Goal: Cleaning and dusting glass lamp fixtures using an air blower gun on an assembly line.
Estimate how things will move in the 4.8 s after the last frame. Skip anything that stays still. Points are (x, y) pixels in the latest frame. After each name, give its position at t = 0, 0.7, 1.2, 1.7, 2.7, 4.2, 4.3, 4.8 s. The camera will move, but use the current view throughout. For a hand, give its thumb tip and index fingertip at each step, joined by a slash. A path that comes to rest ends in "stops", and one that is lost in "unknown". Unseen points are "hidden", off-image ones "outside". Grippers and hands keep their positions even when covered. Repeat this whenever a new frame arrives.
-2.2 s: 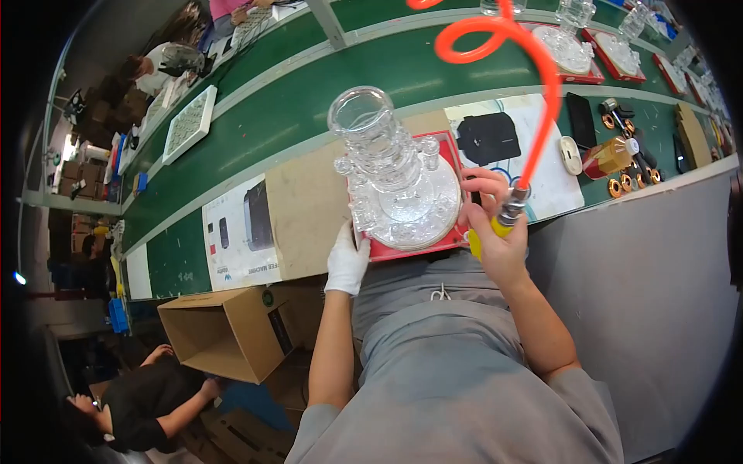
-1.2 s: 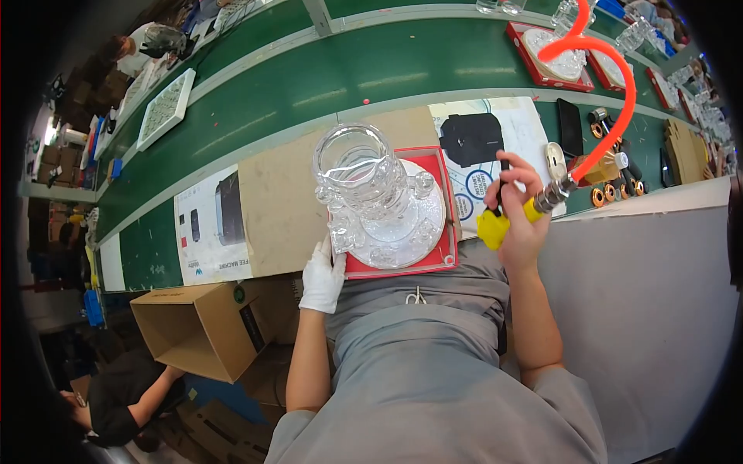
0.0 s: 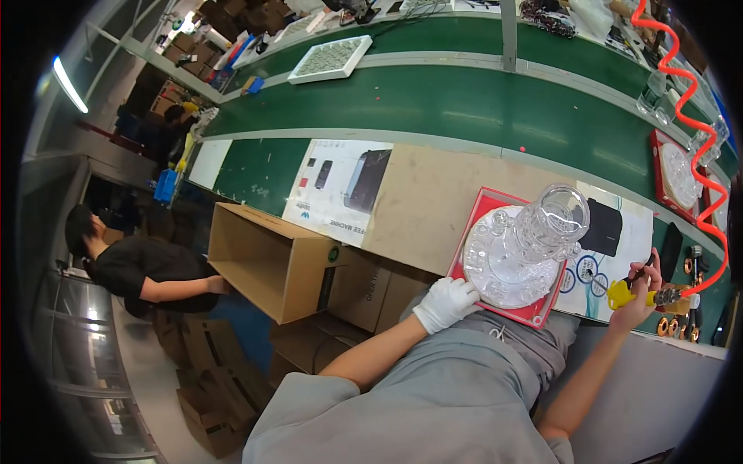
yellow air blower gun with orange coiled hose: (641, 297) (631, 289) (639, 299) (640, 299) (638, 301) (631, 295) (632, 296) (622, 299)
glass lamp fixture on red base: (517, 253) (311, 154) (266, 146) stops
left hand: (477, 308)/(473, 297) (311, 195)/(307, 194) (358, 201)/(339, 193) (355, 201)/(338, 193) unknown
right hand: (643, 276)/(643, 269) (633, 268)/(632, 261) (643, 280)/(641, 272) (642, 279)/(641, 272) (642, 280)/(640, 273) (630, 274)/(631, 269) (629, 276)/(630, 271) (620, 279)/(622, 276)

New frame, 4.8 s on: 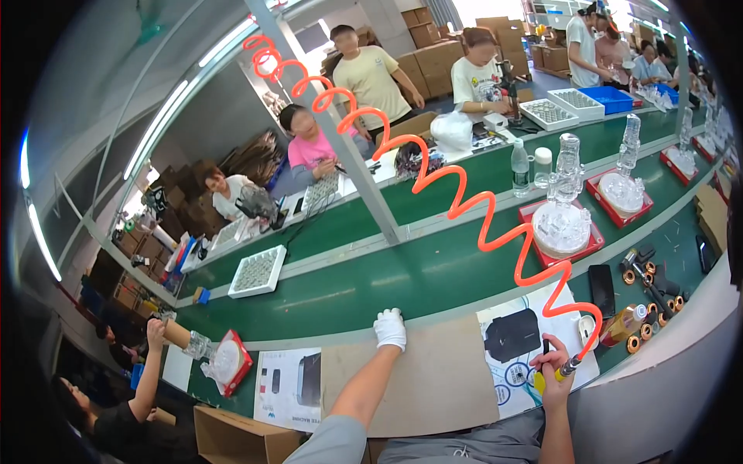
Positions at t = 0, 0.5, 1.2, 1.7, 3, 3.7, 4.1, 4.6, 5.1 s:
yellow air blower gun with orange coiled hose: (555, 375) (545, 373) (554, 365) (496, 411) (475, 425) (472, 421) (470, 424) (474, 428) (471, 431)
left hand: (400, 313)/(398, 311) (392, 307)/(394, 309) (424, 406)/(419, 403) (453, 420)/(449, 414) (439, 415)/(436, 409) stops
right hand: (544, 362)/(543, 360) (531, 366)/(528, 363) (542, 358)/(540, 355) (483, 399)/(482, 399) (458, 415)/(454, 418) (456, 413)/(452, 416) (455, 415)/(450, 417) (460, 416)/(455, 420) (458, 419)/(454, 424)

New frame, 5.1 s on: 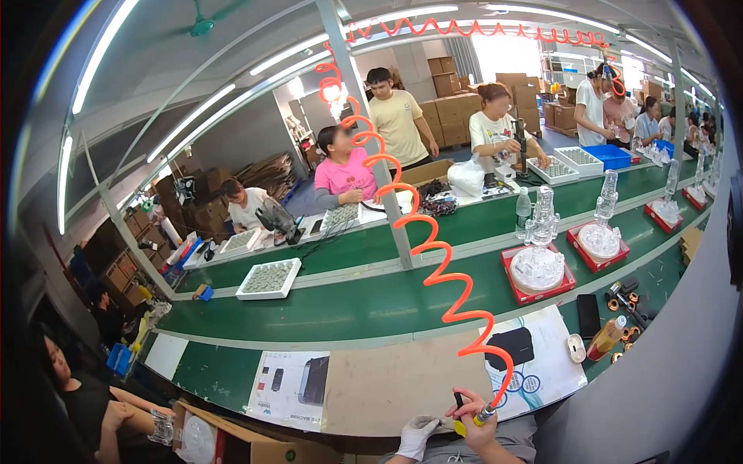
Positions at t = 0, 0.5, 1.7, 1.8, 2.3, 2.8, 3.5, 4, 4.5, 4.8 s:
yellow air blower gun with orange coiled hose: (474, 422) (470, 424) (469, 425) (469, 425) (469, 425) (470, 426) (470, 425) (468, 427) (488, 404) (478, 391)
left hand: (436, 421)/(434, 418) (436, 420)/(432, 419) (436, 420)/(433, 418) (437, 420)/(432, 418) (437, 420)/(432, 418) (436, 421)/(433, 418) (434, 420)/(432, 417) (436, 422)/(433, 419) (444, 409)/(443, 405) (423, 407)/(421, 402)
right hand: (461, 412)/(459, 414) (457, 416)/(454, 417) (455, 417)/(451, 418) (456, 416)/(451, 418) (455, 416)/(452, 418) (456, 417)/(451, 419) (456, 415)/(451, 417) (455, 417)/(449, 419) (478, 393)/(473, 394) (465, 382)/(458, 383)

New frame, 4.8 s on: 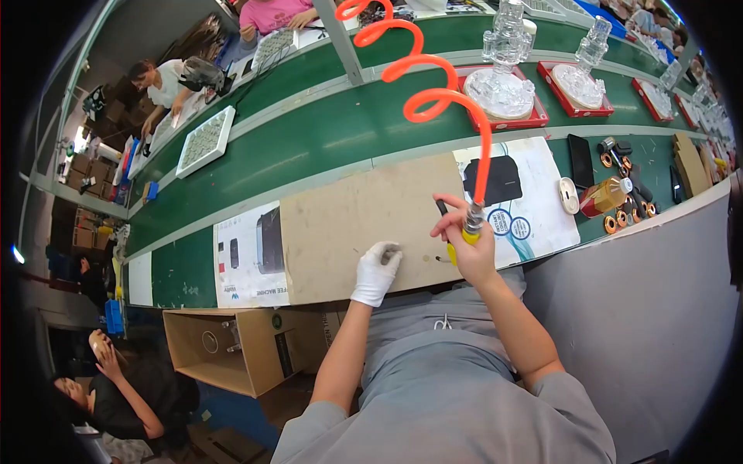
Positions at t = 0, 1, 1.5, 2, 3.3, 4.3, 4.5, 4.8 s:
yellow air blower gun with orange coiled hose: (467, 238) (402, 212) (386, 215) (392, 205) (497, 208) (503, 219) (510, 227) (500, 223)
left hand: (398, 254)/(395, 247) (379, 261)/(374, 249) (377, 261)/(374, 249) (377, 260)/(374, 249) (374, 261)/(368, 246) (359, 241)/(339, 220) stops
right hand: (449, 225)/(441, 227) (393, 214)/(383, 209) (373, 211)/(373, 199) (370, 204)/(382, 205) (472, 198)/(465, 192) (484, 208)/(480, 208) (492, 211)/(487, 209) (484, 211)/(481, 211)

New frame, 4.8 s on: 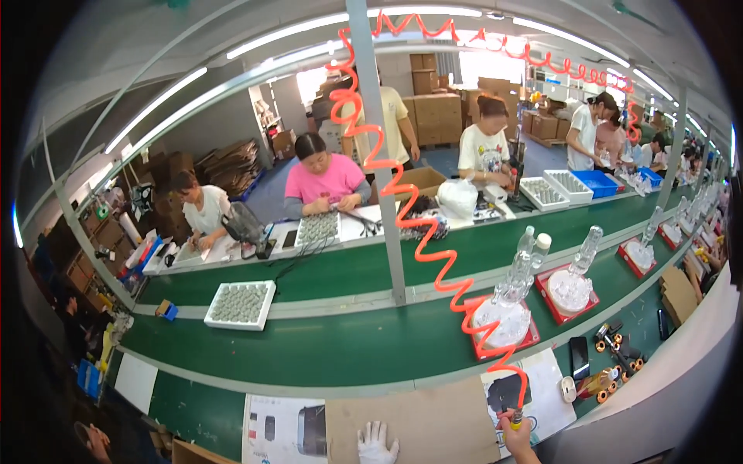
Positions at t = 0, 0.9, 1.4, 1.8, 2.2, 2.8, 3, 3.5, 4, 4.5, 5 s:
yellow air blower gun with orange coiled hose: (514, 426) (474, 445) (471, 450) (468, 456) (460, 452) (459, 444) (458, 444) (458, 443) (463, 446) (467, 449) (377, 441)
left hand: (396, 441)/(384, 426) (390, 437)/(380, 422) (478, 440)/(478, 425) (480, 432)/(482, 436) (481, 438)/(483, 442) (487, 439)/(489, 444) (486, 440)/(488, 444) (488, 440)/(490, 442) (486, 440)/(488, 443) (485, 443)/(489, 444) (374, 419)/(376, 424)
right hand: (503, 419)/(501, 420) (469, 441)/(465, 435) (456, 449)/(457, 443) (452, 458)/(461, 436) (450, 458)/(450, 437) (444, 456)/(436, 445) (447, 454)/(444, 441) (443, 455)/(438, 442) (454, 458)/(451, 440) (452, 463)/(451, 444) (488, 460)/(494, 438)

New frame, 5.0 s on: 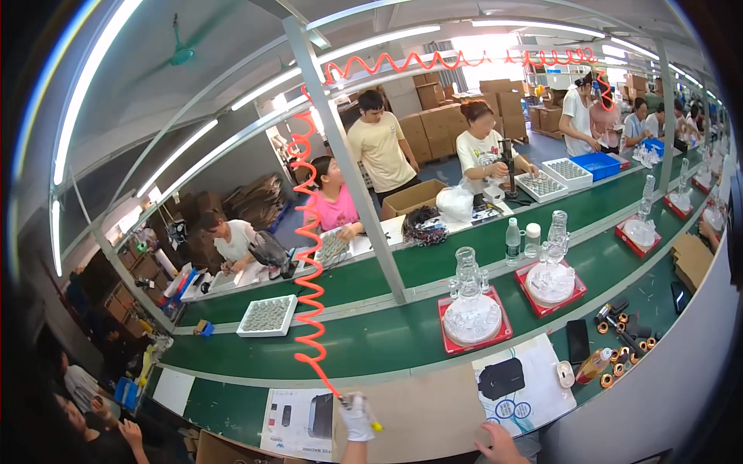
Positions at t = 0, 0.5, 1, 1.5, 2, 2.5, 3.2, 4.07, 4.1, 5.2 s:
yellow air blower gun with orange coiled hose: (363, 415) (344, 423) (328, 421) (330, 420) (320, 421) (323, 429) (335, 419) (345, 414) (346, 414) (334, 420)
glass lamp fixture on red base: (472, 317) (472, 317) (472, 317) (472, 317) (472, 317) (472, 317) (408, 346) (457, 397) (457, 397) (465, 397)
left hand: (361, 395)/(363, 400) (332, 400)/(333, 404) (320, 397)/(321, 402) (326, 400)/(328, 406) (311, 404)/(317, 410) (312, 413)/(316, 417) (338, 403)/(337, 408) (349, 400)/(347, 401) (349, 400)/(347, 402) (331, 402)/(334, 406)
right hand: (477, 447)/(484, 424) (458, 460)/(465, 434) (462, 462)/(465, 434) (464, 462)/(465, 435) (460, 448)/(465, 426) (459, 280)/(476, 250) (440, 321)/(456, 296) (489, 420)/(493, 411) (487, 418)/(492, 410) (483, 374)/(483, 373)

